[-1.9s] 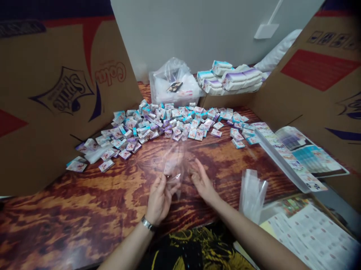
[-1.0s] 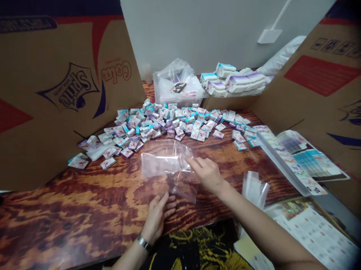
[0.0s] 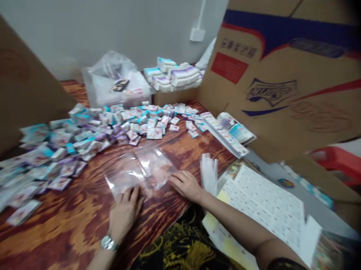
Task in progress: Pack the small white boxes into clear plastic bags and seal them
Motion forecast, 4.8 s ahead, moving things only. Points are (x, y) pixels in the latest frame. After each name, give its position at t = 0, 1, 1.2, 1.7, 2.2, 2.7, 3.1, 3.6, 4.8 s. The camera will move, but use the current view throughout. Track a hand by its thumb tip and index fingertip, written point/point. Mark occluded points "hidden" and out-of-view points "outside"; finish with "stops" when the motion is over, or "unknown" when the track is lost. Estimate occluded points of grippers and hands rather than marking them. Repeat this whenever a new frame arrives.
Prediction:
clear plastic bag: (140, 173) (150, 177) (150, 177) (150, 177) (150, 178) (141, 178) (148, 178) (145, 185) hidden
stack of clear plastic bags: (209, 173) (224, 191) (227, 194) (234, 205) (216, 206) stops
white and yellow label sheets: (265, 208) (264, 234) (265, 235) (279, 245) (268, 210) (256, 182) stops
left hand: (143, 196)/(141, 186) (218, 187)/(219, 177) (222, 190)/(225, 182) (232, 198)/(233, 191) (182, 192)/(184, 181) (155, 208)/(154, 196) (154, 209)/(154, 198) (127, 194)/(133, 180) unknown
right hand: (176, 184)/(171, 179) (232, 205)/(231, 200) (230, 206)/(229, 199) (250, 210)/(257, 211) (218, 186)/(217, 185) (152, 180)/(151, 180) (151, 166)/(150, 166) (150, 183)/(146, 182) (157, 137)/(159, 130)

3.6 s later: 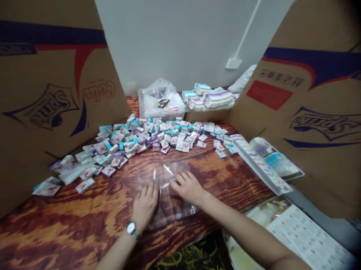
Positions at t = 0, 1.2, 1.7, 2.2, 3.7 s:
small white and purple box: (201, 145) (201, 145) (202, 147) hidden (177, 181)
right hand: (174, 190)/(171, 188) (184, 149)/(186, 143) (201, 148)/(199, 143) (191, 141)/(187, 133) (162, 148)/(162, 141)

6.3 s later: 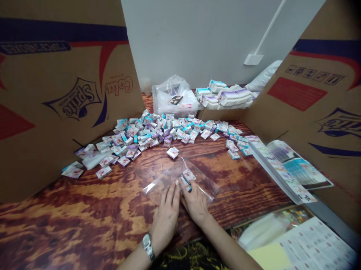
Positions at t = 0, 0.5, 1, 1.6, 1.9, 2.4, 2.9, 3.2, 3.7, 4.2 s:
small white and blue boxes: (185, 184) (183, 185) (183, 185) (183, 185) (183, 185) (183, 185) (183, 185) (183, 185) (184, 185) (185, 176)
stack of small white boxes: (173, 153) (172, 153) (172, 153) (164, 152) (166, 155) (183, 203) (180, 201) (178, 195) (174, 188) (176, 181)
left hand: (167, 211)/(179, 185) (164, 212)/(180, 190) (171, 209)/(180, 191) (167, 207)/(179, 190) (165, 210)/(177, 188) (166, 215)/(175, 188) (166, 216)/(175, 193) (166, 218)/(177, 195) (164, 219)/(177, 195) (162, 215)/(179, 191)
right hand: (183, 194)/(179, 181) (171, 160)/(171, 147) (172, 154)/(167, 148) (167, 153)/(159, 147) (169, 158)/(162, 151) (183, 212)/(179, 192) (188, 215)/(178, 205) (185, 209)/(174, 202) (182, 205)/(175, 198) (187, 194)/(180, 188)

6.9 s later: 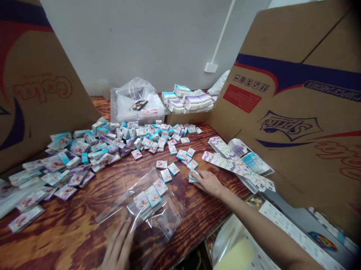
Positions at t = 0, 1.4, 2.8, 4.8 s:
clear plastic bag: (144, 210) (146, 225) (141, 220) hidden
small white and blue boxes: (194, 177) (191, 186) (128, 225) (128, 225)
left hand: (122, 251)/(134, 229) (128, 263)/(133, 238) outside/(129, 258) unknown
right hand: (196, 183)/(191, 173) (196, 197)/(190, 186) (134, 236)/(123, 226) (177, 160)/(173, 150)

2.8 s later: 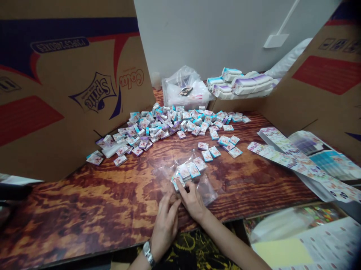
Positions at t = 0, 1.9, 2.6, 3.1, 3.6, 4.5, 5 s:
clear plastic bag: (189, 180) hidden hidden (186, 187) (186, 188) (188, 187) (186, 184)
small white and purple boxes: hidden (233, 153) (232, 151) (227, 154) (230, 155) (233, 161) (187, 207)
right hand: (182, 191)/(176, 180) (219, 144)/(216, 135) (233, 148)/(224, 145) (229, 157)/(225, 150) (232, 162)/(226, 148) (236, 172)/(231, 159) (194, 215)/(182, 203)

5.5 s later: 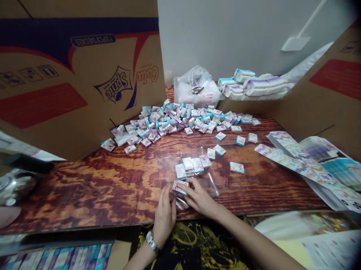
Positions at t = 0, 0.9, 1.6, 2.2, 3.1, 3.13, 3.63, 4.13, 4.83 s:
small white and purple boxes: (180, 188) (171, 186) (171, 187) (170, 186) (168, 184) (168, 184) (167, 181) (167, 175) (167, 180)
left hand: (172, 201)/(171, 185) (170, 199)/(162, 186) (167, 199)/(164, 187) (163, 189)/(165, 188) (166, 198)/(165, 189) (166, 198)/(165, 189) (163, 191)/(164, 178) (163, 181)/(170, 178) (170, 212)/(173, 203)
right hand: (187, 196)/(177, 185) (177, 195)/(171, 184) (178, 196)/(170, 190) (177, 195)/(170, 189) (176, 189)/(167, 184) (176, 188)/(167, 183) (175, 189)/(167, 183) (175, 189)/(168, 183) (173, 197)/(168, 195)

